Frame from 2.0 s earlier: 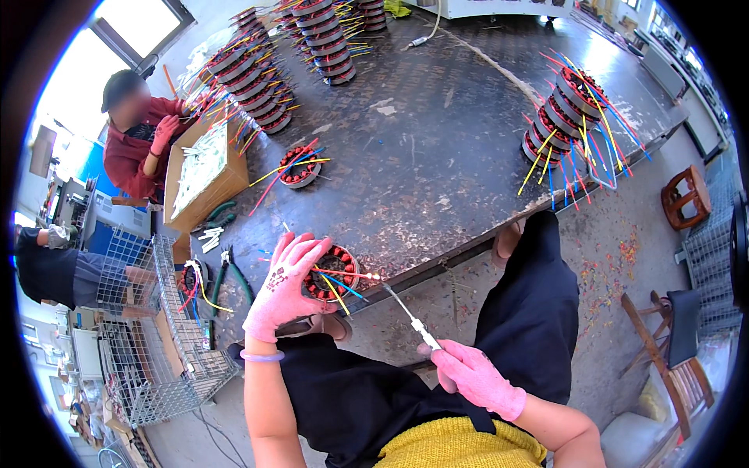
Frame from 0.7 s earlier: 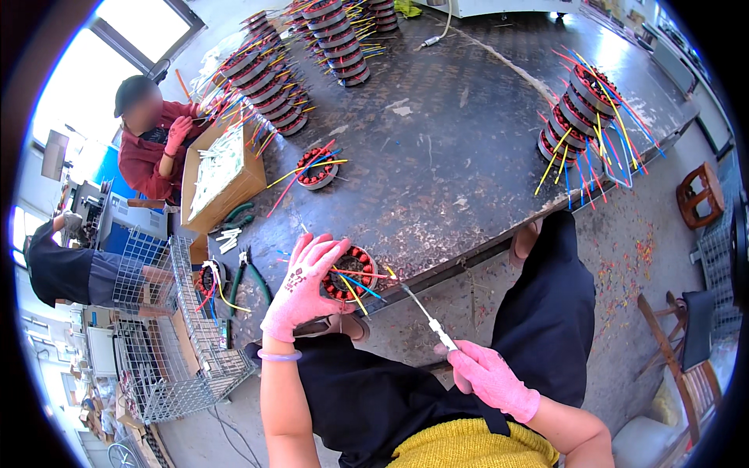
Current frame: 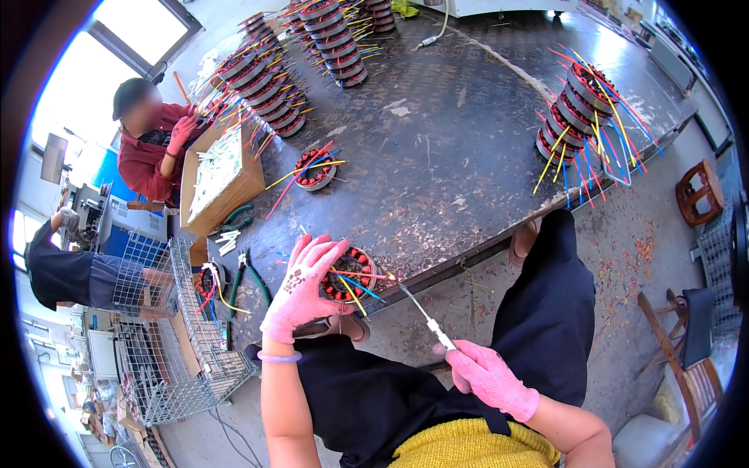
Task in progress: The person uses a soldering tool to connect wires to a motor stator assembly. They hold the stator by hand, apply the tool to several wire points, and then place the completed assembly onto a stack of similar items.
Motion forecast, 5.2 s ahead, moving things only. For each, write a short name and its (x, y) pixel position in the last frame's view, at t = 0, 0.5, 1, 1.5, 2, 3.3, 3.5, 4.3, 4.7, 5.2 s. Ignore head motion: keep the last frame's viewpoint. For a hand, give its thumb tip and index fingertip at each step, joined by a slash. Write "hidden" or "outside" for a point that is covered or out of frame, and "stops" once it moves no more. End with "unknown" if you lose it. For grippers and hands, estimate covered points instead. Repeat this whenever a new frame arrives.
round motor stator with red coils and colored wires: (348, 274) (348, 275) (307, 336) (279, 166) (301, 161) (301, 165) (301, 171) (299, 162) (300, 163) (305, 169)
slim soldering torch with hose: (435, 329) (441, 328) (509, 300) (504, 289) (500, 283) (501, 279) (503, 281) stops
left hand: (349, 311)/(348, 242) (352, 307)/(348, 243) (346, 362)/(312, 261) (310, 189)/(275, 147) (331, 181)/(296, 143) (334, 186)/(309, 137) (334, 188)/(309, 139) (331, 183)/(290, 144) (332, 183)/(292, 142) (329, 191)/(293, 141)
right hand: (451, 354)/(435, 352) (455, 353)/(439, 351) (522, 327)/(499, 325) (519, 316)/(496, 320) (518, 307)/(496, 315) (517, 299)/(516, 326) (520, 298)/(509, 322) (526, 301)/(529, 331) stops

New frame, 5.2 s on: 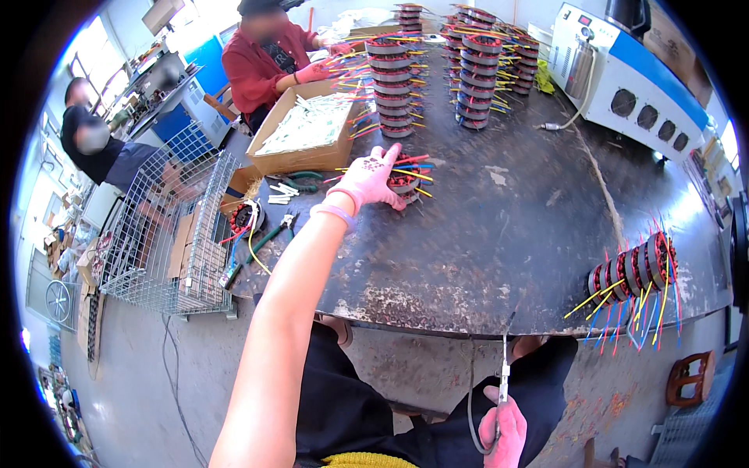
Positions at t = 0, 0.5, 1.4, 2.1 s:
round motor stator with red coils and colored wires: (399, 180) (402, 176) hidden (440, 195)
slim soldering torch with hose: (504, 376) (504, 372) (548, 401) (598, 437)
left hand: (400, 207)/(395, 142) (404, 210)/(397, 142) (462, 204)/(468, 150) (634, 261)/(653, 244)
right hand: (507, 399)/(495, 425) (507, 397)/(492, 422) (535, 435)/(522, 414) (585, 462)/(572, 445)

